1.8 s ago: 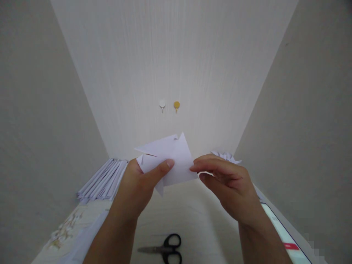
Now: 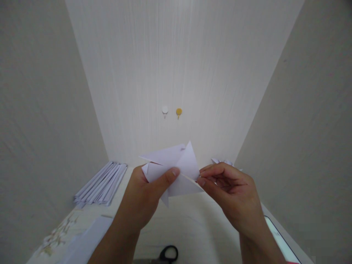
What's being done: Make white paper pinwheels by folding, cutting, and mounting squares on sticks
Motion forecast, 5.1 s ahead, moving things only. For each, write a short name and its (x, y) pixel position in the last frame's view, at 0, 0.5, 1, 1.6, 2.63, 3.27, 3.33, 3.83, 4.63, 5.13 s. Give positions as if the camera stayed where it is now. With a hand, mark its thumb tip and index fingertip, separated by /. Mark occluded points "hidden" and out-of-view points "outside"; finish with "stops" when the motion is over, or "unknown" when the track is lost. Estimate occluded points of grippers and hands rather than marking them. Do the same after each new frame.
white paper square with slits: (174, 170) (173, 174) outside outside hidden hidden hidden hidden hidden hidden
black-handled scissors: (163, 259) (163, 259) (163, 259) (163, 259) outside outside outside outside outside outside
left hand: (181, 167)/(177, 170) (181, 174)/(177, 177) outside unknown
right hand: (198, 179)/(202, 178) (198, 182)/(208, 182) outside outside outside unknown

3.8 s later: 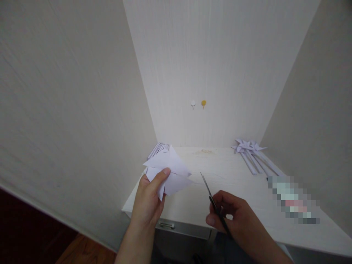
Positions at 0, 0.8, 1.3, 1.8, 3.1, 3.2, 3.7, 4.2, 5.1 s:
white paper square with slits: (168, 171) (173, 170) (173, 171) (174, 172) (174, 170) (175, 170) (173, 169) (197, 189) (181, 171)
black-handled scissors: (212, 201) (214, 209) (214, 208) (213, 209) (212, 210) (213, 210) (217, 213) (231, 174) (224, 195)
left hand: (170, 167)/(166, 157) (179, 168)/(171, 155) (179, 169)/(170, 155) (179, 169)/(171, 155) (179, 168)/(174, 159) (179, 168)/(176, 159) (179, 169)/(178, 167) (198, 193)/(199, 192) (187, 168)/(182, 157)
right hand: (205, 219)/(212, 215) (205, 223)/(214, 225) (207, 222)/(216, 225) (206, 222)/(215, 223) (205, 221)/(217, 224) (206, 221)/(219, 224) (211, 224)/(221, 221) (212, 184)/(222, 182) (210, 206)/(217, 204)

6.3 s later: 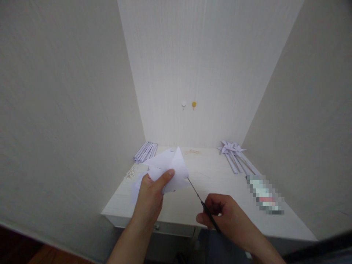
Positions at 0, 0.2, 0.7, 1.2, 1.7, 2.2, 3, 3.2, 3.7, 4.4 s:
white paper square with slits: (168, 170) (171, 177) (188, 200) (184, 189) (178, 181) (174, 176) (174, 177) (173, 177) (178, 182) (194, 202)
black-handled scissors: (203, 205) (217, 191) (214, 178) (217, 177) (208, 178) (206, 208) (206, 208) (206, 208) (221, 195) (221, 187)
left hand: (174, 169)/(169, 158) (177, 176)/(176, 169) (190, 203)/(194, 196) (184, 189)/(184, 188) (184, 181)/(182, 178) (177, 175)/(176, 168) (178, 176)/(175, 165) (177, 176)/(175, 168) (182, 182)/(181, 182) (196, 206)/(196, 205)
right hand: (197, 220)/(208, 220) (207, 200)/(215, 201) (200, 190)/(207, 186) (202, 186)/(210, 183) (194, 185)/(202, 184) (196, 221)/(202, 218) (197, 219)/(209, 222) (198, 219)/(210, 222) (208, 202)/(215, 204) (205, 199)/(213, 194)

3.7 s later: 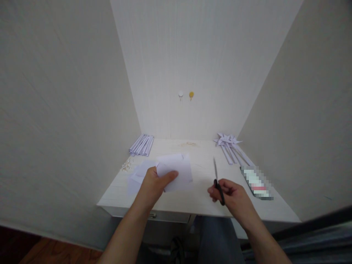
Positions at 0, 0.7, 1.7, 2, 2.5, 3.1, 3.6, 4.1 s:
white paper square with slits: (175, 172) (191, 190) (183, 170) (173, 164) (174, 166) (173, 165) (172, 166) (170, 168)
black-handled scissors: (217, 183) (218, 176) (214, 178) (203, 198) (204, 200) (204, 201) (204, 201) (206, 186)
left hand: (179, 172)/(178, 172) (192, 195)/(193, 193) (188, 171)/(186, 171) (178, 164)/(176, 159) (179, 166)/(177, 162) (178, 166)/(177, 162) (178, 166)/(176, 162) (174, 168)/(172, 166)
right hand: (205, 190)/(211, 192) (202, 188)/(210, 183) (198, 181)/(205, 183) (197, 211)/(201, 211) (198, 211)/(206, 214) (198, 212)/(209, 216) (198, 213)/(209, 216) (204, 195)/(211, 199)

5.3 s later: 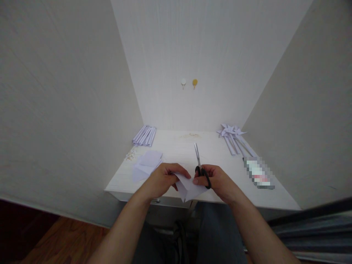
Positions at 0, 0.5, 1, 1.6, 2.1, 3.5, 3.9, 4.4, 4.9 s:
white paper square with slits: (189, 187) (188, 169) (196, 165) (192, 158) (173, 142) (174, 141) (177, 146) (177, 148) (177, 149)
black-handled scissors: (200, 167) (209, 162) (220, 156) (216, 157) (195, 181) (197, 180) (197, 183) (198, 187) (200, 188)
left hand: (177, 182)/(189, 177) (189, 169)/(189, 172) (196, 169)/(193, 169) (192, 158)/(193, 160) (176, 143)/(174, 147) (176, 148)/(174, 157) (178, 151)/(175, 161) (178, 155)/(176, 161) (177, 156)/(175, 162)
right hand: (192, 182)/(196, 178) (194, 169)/(200, 169) (202, 163)/(207, 163) (197, 164)/(204, 163) (186, 200)/(193, 197) (188, 193)/(200, 196) (192, 202)/(199, 200) (191, 205)/(201, 203) (191, 208)/(207, 207)

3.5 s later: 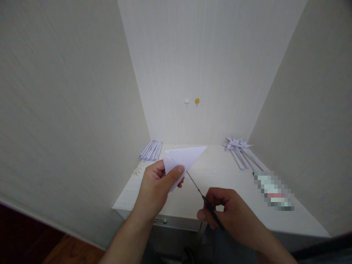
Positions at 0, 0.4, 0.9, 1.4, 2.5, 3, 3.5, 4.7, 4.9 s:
white paper square with slits: (181, 161) (185, 165) (185, 168) (185, 168) (174, 165) (178, 166) (188, 173) (187, 177) (190, 180)
black-handled scissors: (205, 199) (206, 202) (207, 206) (208, 207) (203, 178) hidden hidden hidden hidden
left hand: (183, 167)/(182, 175) (186, 170)/(183, 180) (186, 174)/(184, 180) (185, 175)/(183, 181) (178, 172)/(177, 174) (181, 173)/(181, 167) (191, 180)/(190, 182) (189, 182)/(187, 189) (190, 188)/(188, 193)
right hand: (197, 213)/(209, 216) (202, 222)/(209, 220) (200, 225)/(210, 224) (201, 229)/(217, 228) (204, 186)/(205, 181) (193, 177)/(191, 177) (193, 186)/(193, 186) (206, 178)/(209, 175) (206, 179)/(207, 168)

